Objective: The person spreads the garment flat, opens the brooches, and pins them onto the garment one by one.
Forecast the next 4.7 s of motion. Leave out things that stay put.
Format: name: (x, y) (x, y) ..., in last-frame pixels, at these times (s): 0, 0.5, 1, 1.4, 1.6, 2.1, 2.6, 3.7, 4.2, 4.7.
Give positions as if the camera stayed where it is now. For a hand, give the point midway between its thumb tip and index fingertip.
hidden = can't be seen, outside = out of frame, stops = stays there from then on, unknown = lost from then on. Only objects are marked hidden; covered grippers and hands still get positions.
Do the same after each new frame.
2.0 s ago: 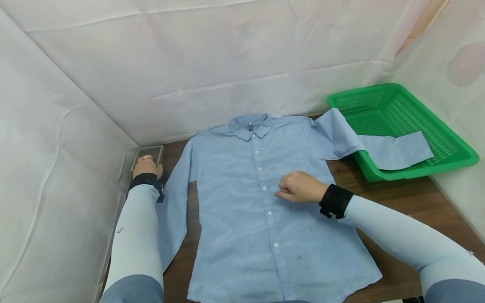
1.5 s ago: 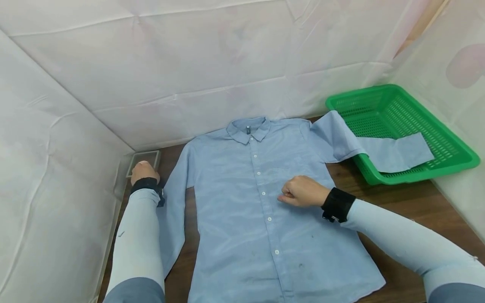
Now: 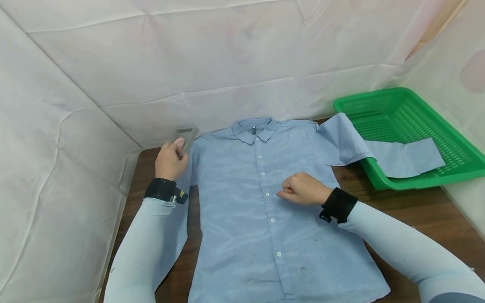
gray hinged display case with clear windows: (185, 141) (236, 148) (269, 157) (275, 160) (273, 167) (273, 173) (274, 175) (276, 177) (278, 178) (271, 177)
round pink and white brooch: (180, 143) (231, 151) hidden hidden hidden hidden (270, 178) (267, 180) (269, 180) (262, 179)
left hand: (181, 154) (229, 164) (262, 173) (272, 177) (267, 174) (268, 177) (269, 179) (269, 185) (271, 189) (266, 189)
right hand: (286, 196) (277, 178) (273, 155) (276, 155) (274, 159) (275, 164) (277, 165) (277, 169) (280, 171) (275, 184)

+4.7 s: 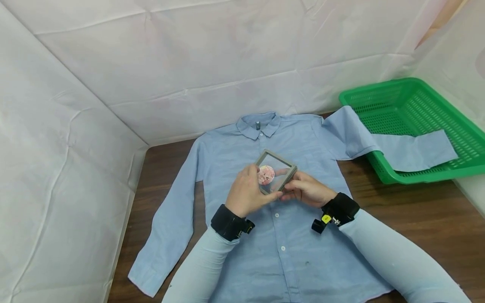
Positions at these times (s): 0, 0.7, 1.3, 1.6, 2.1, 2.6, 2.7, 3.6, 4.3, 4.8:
gray hinged display case with clear windows: (274, 173) (271, 179) (267, 179) (265, 177) (263, 177) (261, 176) (260, 176) (257, 177) stops
left hand: (269, 185) (259, 181) (246, 177) (240, 174) (237, 183) stops
right hand: (279, 180) (280, 180) (283, 176) (286, 172) (286, 170) (289, 163) (289, 162) (262, 182) stops

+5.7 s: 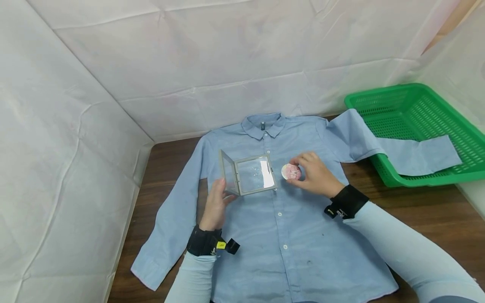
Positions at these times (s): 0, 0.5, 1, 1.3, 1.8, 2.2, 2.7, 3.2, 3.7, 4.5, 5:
gray hinged display case with clear windows: (247, 174) (245, 175) (245, 176) (246, 176) (248, 177) (249, 178) (250, 178) (253, 178) (256, 176) (260, 178) (260, 180)
round pink and white brooch: (291, 173) (288, 179) (289, 182) (289, 182) (288, 184) (288, 184) hidden hidden hidden hidden hidden
left hand: (224, 178) (222, 179) (223, 181) (224, 181) (226, 182) (226, 183) (227, 183) (230, 183) (239, 188) (255, 192) (258, 194)
right hand: (289, 175) (286, 181) (286, 183) (287, 184) (284, 172) (278, 181) (277, 185) (277, 185) (276, 184) (274, 191) (273, 194)

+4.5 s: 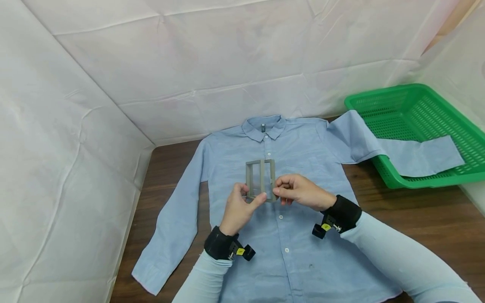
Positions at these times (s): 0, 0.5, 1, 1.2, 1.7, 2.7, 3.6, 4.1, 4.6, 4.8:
gray hinged display case with clear windows: (261, 180) (260, 182) (260, 182) (257, 180) (257, 181) (251, 179) (184, 160) (165, 155) (161, 157) (159, 159)
left hand: (256, 194) (258, 196) (258, 196) (258, 195) (258, 196) (250, 193) (185, 170) (165, 164) (158, 165) (157, 166)

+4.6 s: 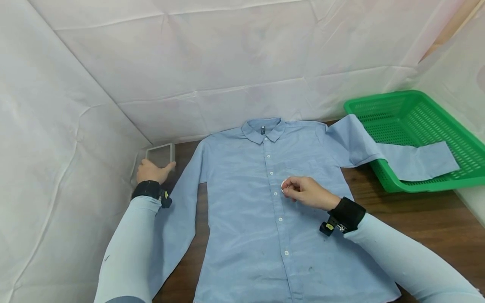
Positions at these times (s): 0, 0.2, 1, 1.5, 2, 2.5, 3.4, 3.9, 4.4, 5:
left hand: (158, 165) (156, 166) (155, 170) (156, 168) (190, 153) (253, 175) (279, 202) (280, 203) unknown
right hand: (282, 192) (282, 192) (280, 193) (280, 192) (292, 177) (298, 178) (291, 185) stops

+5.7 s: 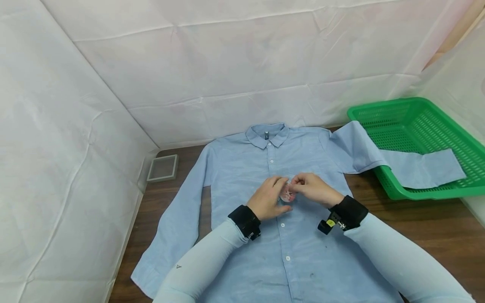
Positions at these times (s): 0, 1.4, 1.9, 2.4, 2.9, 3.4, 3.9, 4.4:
round pink and white brooch: (288, 192) (284, 188) (281, 187) (281, 187) (283, 187) (281, 185) stops
left hand: (290, 195) (286, 189) (284, 186) (284, 187) (285, 187) (284, 186) (284, 183) (286, 182)

